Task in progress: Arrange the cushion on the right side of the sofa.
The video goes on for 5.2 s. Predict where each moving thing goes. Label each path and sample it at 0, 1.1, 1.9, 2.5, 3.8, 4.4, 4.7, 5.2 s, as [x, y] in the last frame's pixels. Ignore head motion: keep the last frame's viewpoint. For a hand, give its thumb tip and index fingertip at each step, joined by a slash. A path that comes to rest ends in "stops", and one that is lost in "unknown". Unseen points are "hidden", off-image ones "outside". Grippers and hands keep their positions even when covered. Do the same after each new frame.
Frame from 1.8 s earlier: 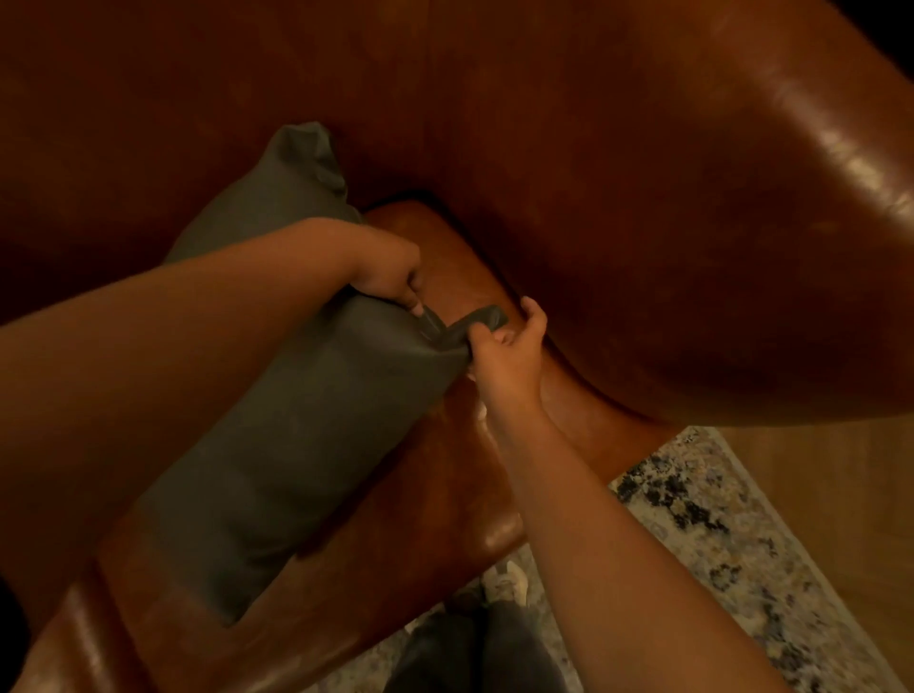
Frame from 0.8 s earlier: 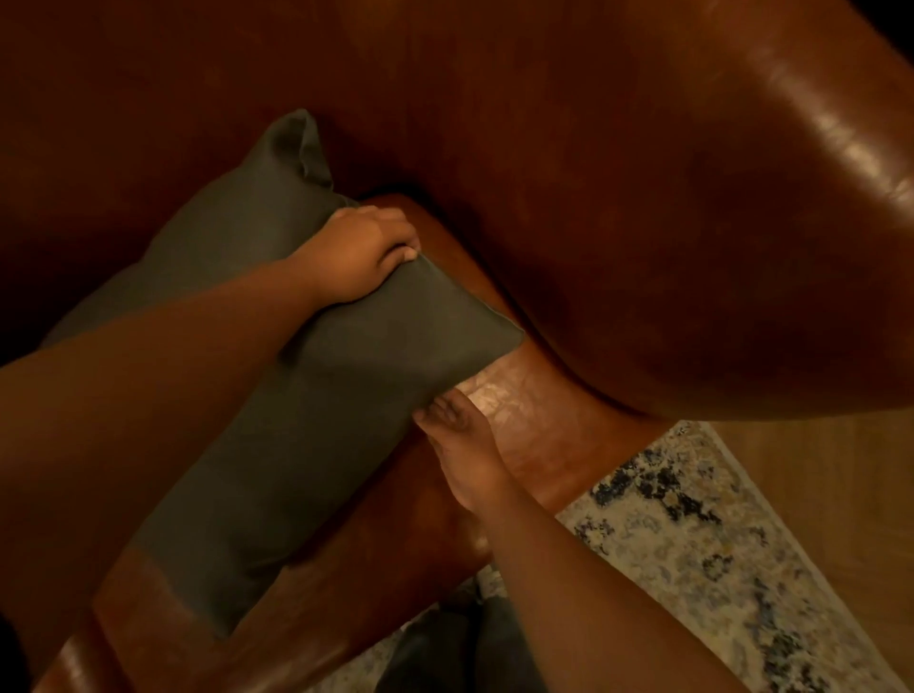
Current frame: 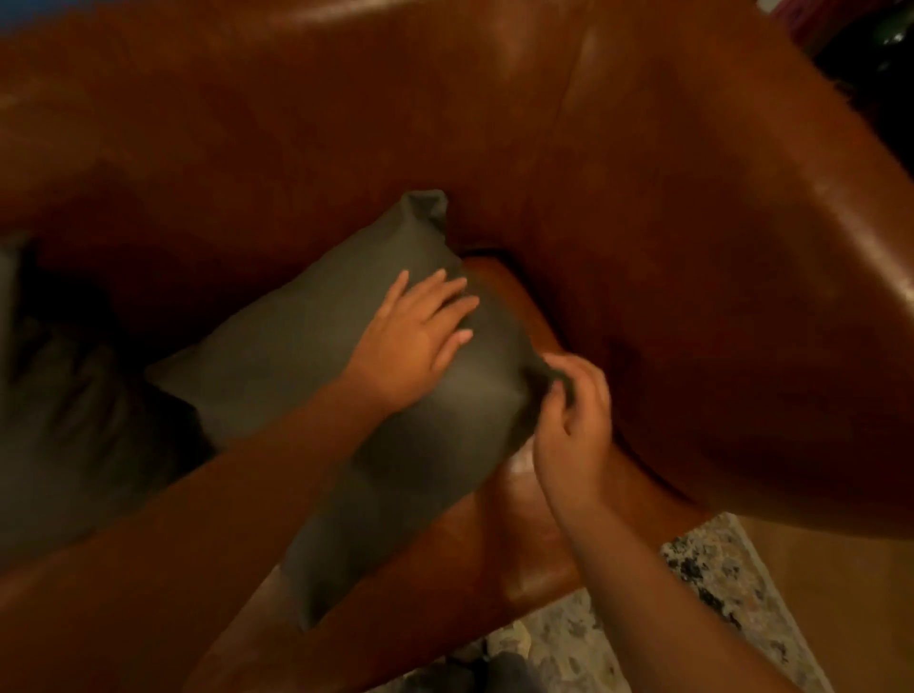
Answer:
gray zippered cushion: [364, 400] [392, 389] [399, 245] [402, 249] [414, 237] [406, 226] [404, 220] [408, 239]
left hand: [464, 333]/[468, 305] [194, 336]/[146, 364] [163, 211]/[122, 189] [118, 169]/[115, 179] [343, 254]/[295, 193] [364, 208]/[317, 143] [364, 196]/[317, 132] [395, 234]/[362, 176]
right hand: [559, 384]/[543, 362] [451, 237]/[465, 254] [569, 180]/[560, 170] [584, 120]/[578, 90] [494, 214]/[499, 154] [438, 191]/[445, 130] [433, 183]/[440, 121] [423, 210]/[429, 150]

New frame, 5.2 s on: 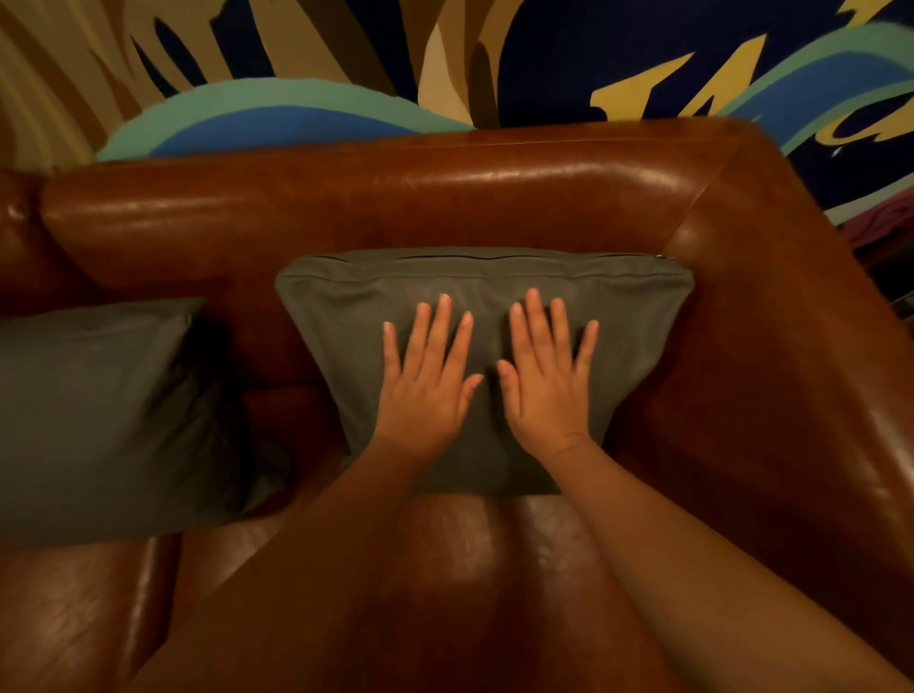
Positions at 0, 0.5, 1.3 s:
left hand: [473, 367]/[459, 314] [417, 336]/[407, 277] [344, 380]/[314, 335]
right hand: [502, 353]/[519, 305] [559, 326]/[571, 276] [610, 351]/[634, 308]

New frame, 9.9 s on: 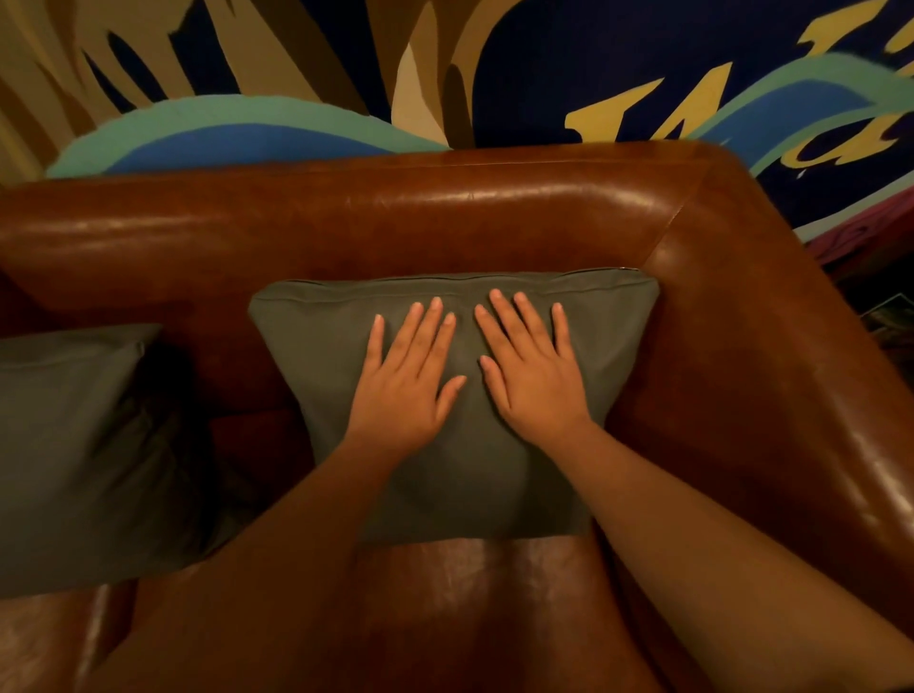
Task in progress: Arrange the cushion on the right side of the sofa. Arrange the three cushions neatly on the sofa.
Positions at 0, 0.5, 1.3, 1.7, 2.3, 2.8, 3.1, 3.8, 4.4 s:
gray zippered cushion: [460, 400] [460, 400] [463, 405] [464, 404] [471, 404] [471, 406] [473, 409] [523, 406] [523, 406]
gray square cushion: [71, 460] [71, 460] [71, 460] [71, 460] [71, 460] [71, 460] [71, 460] [71, 460] [97, 450]
left hand: [456, 373]/[443, 318] [415, 344]/[402, 288] [343, 395]/[307, 363] [336, 389]/[313, 366] [336, 383]/[324, 356] [297, 357]/[269, 341] [314, 332]/[241, 315] [85, 382]/[74, 323] outside
right hand: [486, 359]/[486, 311] [525, 327]/[532, 284] [632, 322]/[615, 321] [634, 316]/[588, 319] [631, 315]/[596, 316] [646, 325]/[629, 326] [635, 321]/[655, 316] [288, 363]/[285, 329] [41, 418]/[153, 370]

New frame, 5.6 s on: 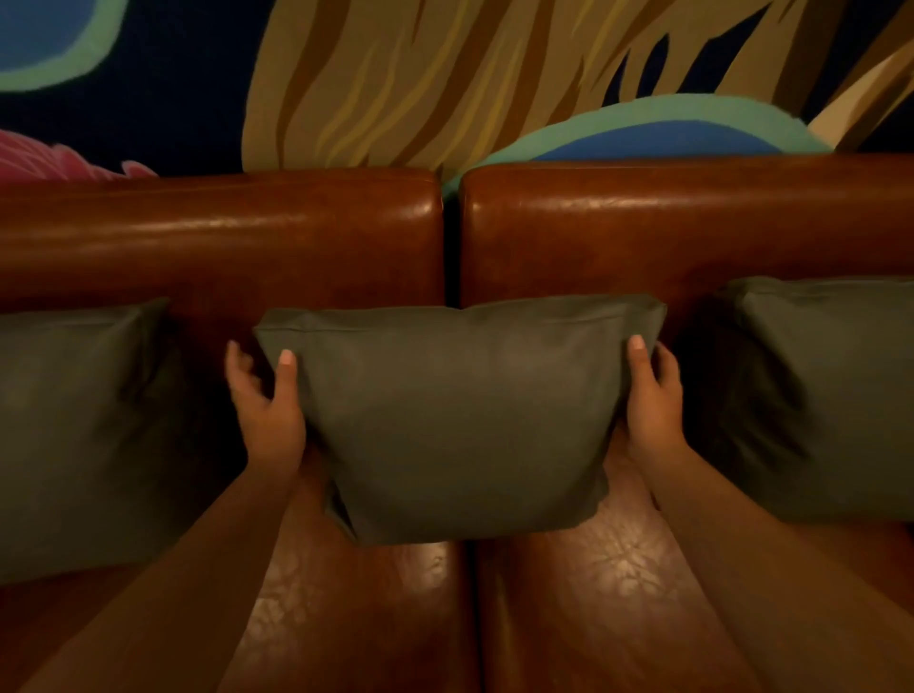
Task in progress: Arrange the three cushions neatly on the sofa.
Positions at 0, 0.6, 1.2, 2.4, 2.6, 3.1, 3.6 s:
left hand: [281, 354]/[237, 341] [395, 397]/[375, 344] [172, 355]/[154, 313] outside outside [9, 360]/[28, 312] [82, 330]/[69, 297]
right hand: [632, 338]/[641, 333] [525, 378]/[531, 328] [366, 342]/[368, 298] outside/[10, 342] [62, 380]/[88, 336] [337, 337]/[394, 297] [376, 347]/[417, 316]

